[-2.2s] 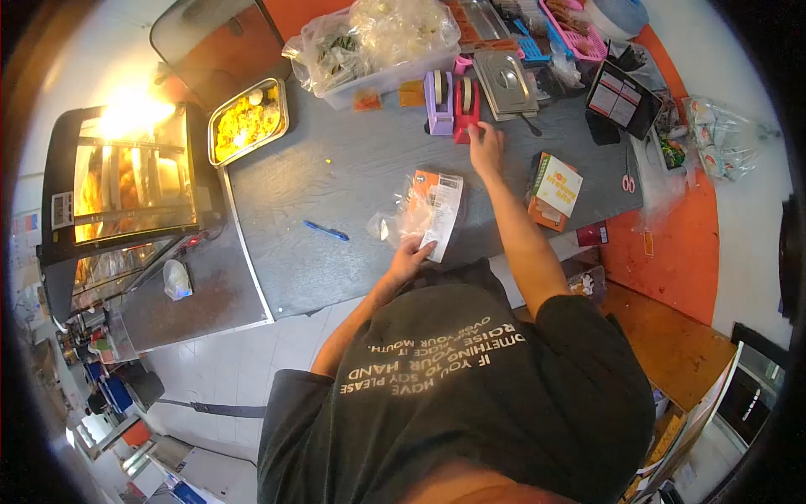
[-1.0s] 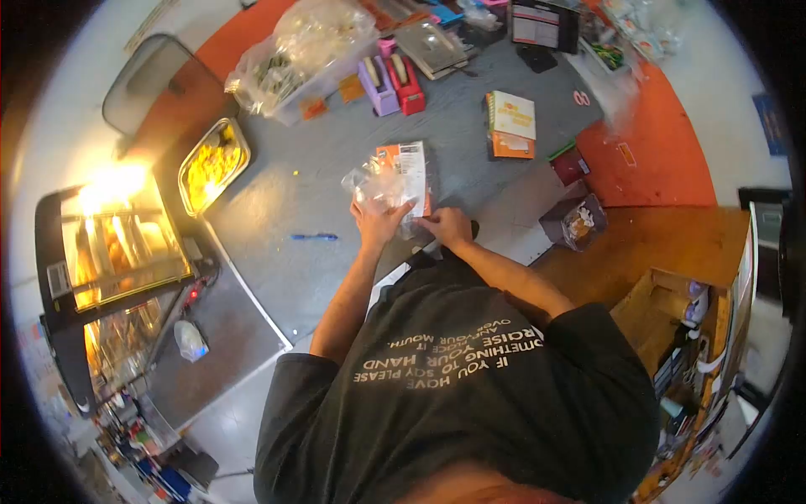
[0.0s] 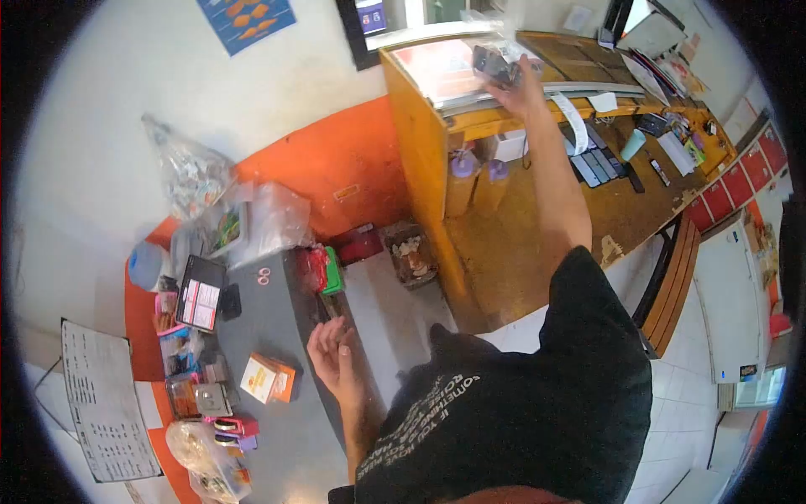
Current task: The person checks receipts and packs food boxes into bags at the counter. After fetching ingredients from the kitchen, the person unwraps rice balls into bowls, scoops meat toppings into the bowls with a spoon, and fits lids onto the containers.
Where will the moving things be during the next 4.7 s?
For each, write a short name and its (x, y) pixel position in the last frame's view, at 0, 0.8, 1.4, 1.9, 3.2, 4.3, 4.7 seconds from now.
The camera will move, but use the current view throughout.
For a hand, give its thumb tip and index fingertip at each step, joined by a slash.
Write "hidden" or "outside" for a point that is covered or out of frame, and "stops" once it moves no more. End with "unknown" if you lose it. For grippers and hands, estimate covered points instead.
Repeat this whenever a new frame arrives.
bagged food box with white label: (499, 66) (559, 42) stops
long white paper receipt: hidden hidden hidden hidden hidden (620, 149) (665, 122)
left hand: (341, 346)/(319, 324) (544, 331)/(540, 319) (655, 269)/(651, 267) (599, 199)/(586, 196) unknown

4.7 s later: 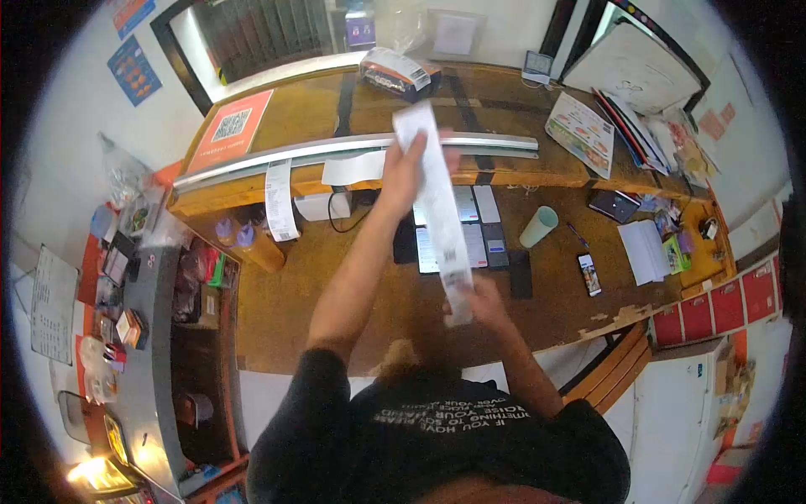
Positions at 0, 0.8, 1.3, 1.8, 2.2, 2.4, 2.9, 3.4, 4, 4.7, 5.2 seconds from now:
long white paper receipt: (437, 212) (444, 147) (449, 170) (326, 211) (323, 229) (318, 233) (322, 234) (305, 239) stops
white paper order slip: hidden hidden hidden hidden hidden (356, 301) (463, 382) (359, 431) hidden hidden hidden
left hand: (424, 132)/(435, 126) (462, 201)/(462, 171) (448, 229)/(458, 218) (302, 159)/(298, 141) (312, 181)/(308, 164) (322, 186)/(314, 164) (326, 179)/(315, 159) (337, 463)/(349, 438) outside unknown
right hand: (455, 286)/(448, 286) (447, 202)/(438, 197) (467, 193)/(458, 199) (335, 257)/(338, 262) (326, 270)/(331, 273) (350, 293)/(352, 294) (471, 376)/(468, 369) (368, 437)/(369, 435) outside outside (142, 500)/(142, 499)

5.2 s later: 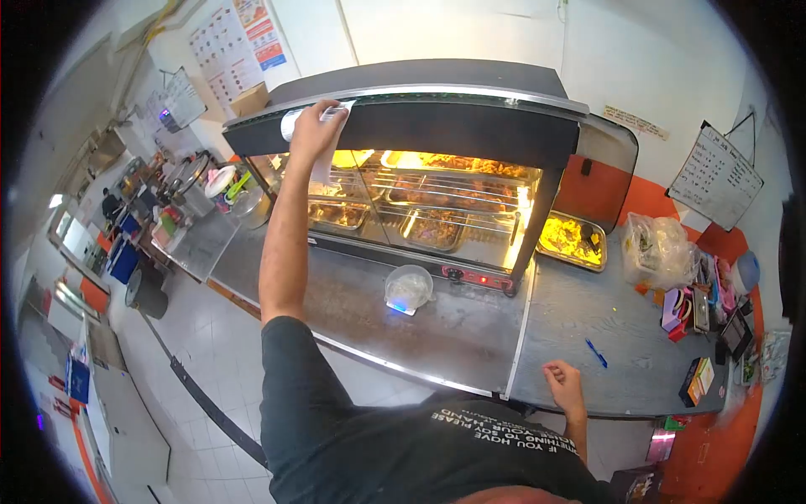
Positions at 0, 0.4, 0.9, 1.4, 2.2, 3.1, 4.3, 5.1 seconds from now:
white paper order slip: (327, 142) (397, 162) (555, 227) hidden hidden hidden hidden hidden
left hand: (346, 110)/(337, 104) (363, 118)/(345, 94) (642, 331)/(642, 306) (705, 375)/(690, 372) (728, 367)/(722, 355) (732, 418)/(737, 408) unknown
right hand: (546, 372)/(546, 369) (543, 366)/(545, 363) (629, 452)/(627, 449) (686, 452)/(685, 450) (740, 390)/(737, 393) (740, 393)/(741, 391) unknown

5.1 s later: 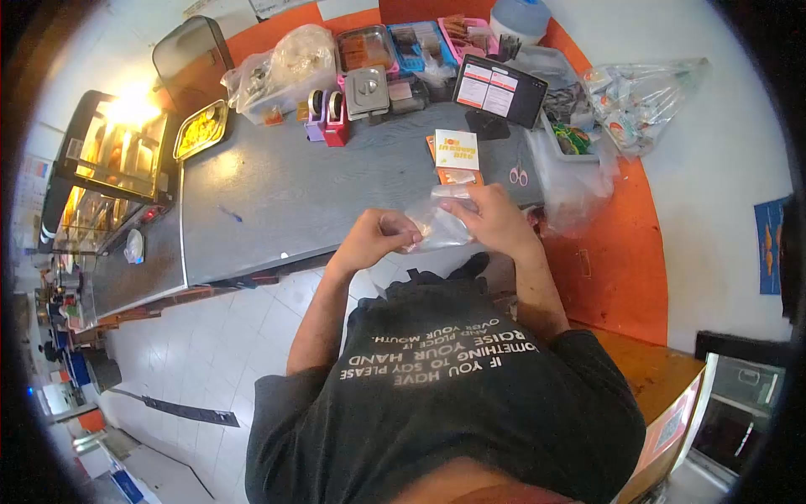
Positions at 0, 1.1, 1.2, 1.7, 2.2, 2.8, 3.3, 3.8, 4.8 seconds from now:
clear plastic bag: (438, 222) (418, 217) (412, 215) (394, 189) (403, 213) (383, 263) (372, 258) (370, 187) (352, 182)
left hand: (415, 235)/(415, 230) (392, 245)/(392, 240) (397, 245)/(397, 237) (313, 215)/(304, 228) (362, 231)/(356, 230) (347, 317)/(350, 312) (310, 268)/(313, 264) (317, 197)/(325, 204) (372, 186)/(366, 176)
right hand: (450, 207)/(452, 205) (417, 198)/(437, 185) (401, 240)/(413, 231) (492, 159)/(497, 167) (434, 194)/(434, 175) (437, 270)/(439, 273) (418, 226)/(414, 227) (366, 209)/(353, 198) (451, 118)/(467, 106)

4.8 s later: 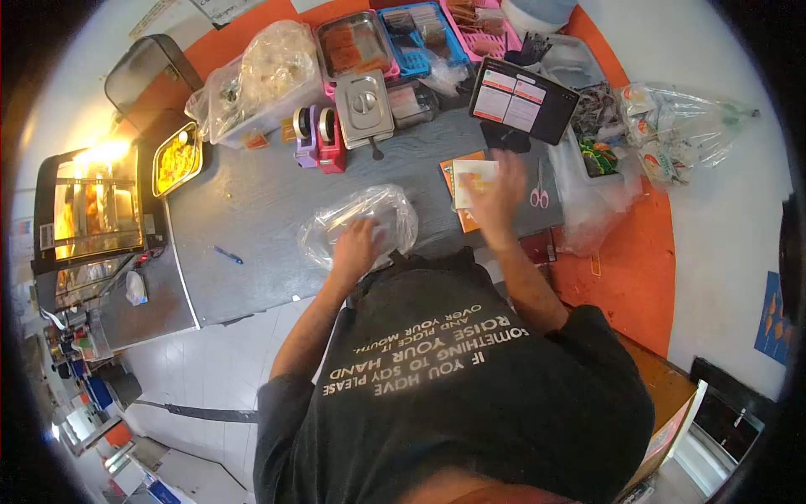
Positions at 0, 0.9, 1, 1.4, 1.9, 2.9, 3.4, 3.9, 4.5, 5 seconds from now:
clear plastic bag: (360, 227) (338, 238) (338, 238) (362, 227) (354, 237) (291, 253) (274, 263) (306, 229) (317, 236) (330, 246)
stack of white and orange food boxes: (474, 189) (403, 243) (376, 251) (363, 222) (357, 230) (312, 244) (298, 252) (329, 242) (344, 231) (352, 228)
left hand: (385, 238)/(375, 223) (314, 236)/(282, 239) (324, 249)/(322, 256) (349, 268)/(341, 251) (320, 270)/(312, 259) (249, 269)/(264, 258) (248, 285)/(250, 270) (314, 257)/(291, 231) (348, 238)/(326, 204) (332, 221)/(328, 196)
right hand: (478, 169)/(498, 154) (437, 258)/(416, 244) (408, 237)/(386, 238) (368, 219)/(393, 204) (389, 199)/(397, 194) (340, 194)/(326, 180) (332, 216)/(319, 201) (348, 252)/(340, 187) (313, 250)/(308, 225) (322, 269)/(308, 248)

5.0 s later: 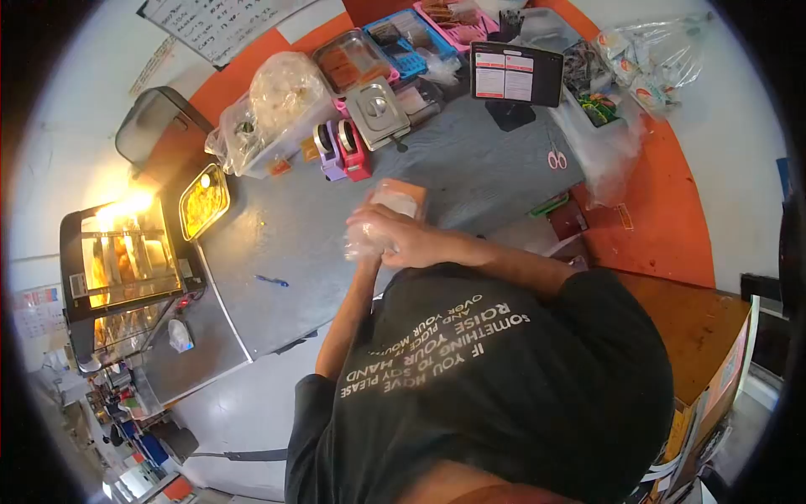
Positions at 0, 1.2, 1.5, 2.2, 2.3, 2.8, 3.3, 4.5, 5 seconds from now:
clear plastic bag: (379, 227) (272, 203) (285, 216) (323, 240) (337, 241) (352, 240) (352, 243) (545, 490) (552, 485)
stack of white and orange food boxes: (395, 210) (306, 195) (312, 199) (341, 235) (353, 238) (362, 237) (363, 242) (548, 503) (539, 493)
left hand: (374, 212)/(365, 192) (223, 202)/(228, 184) (239, 216)/(249, 206) (302, 228)/(312, 228) (318, 227)/(326, 229) (354, 246)/(351, 240) (351, 260)/(351, 255) outside/(543, 496) (550, 490)/(554, 487)
right hand: (376, 249)/(360, 229) (428, 97)/(427, 99) (416, 97)/(417, 98) (429, 89)/(429, 91) (430, 88)/(431, 89) (390, 84)/(393, 81) (358, 242)/(356, 239) outside (564, 494)/(566, 492)

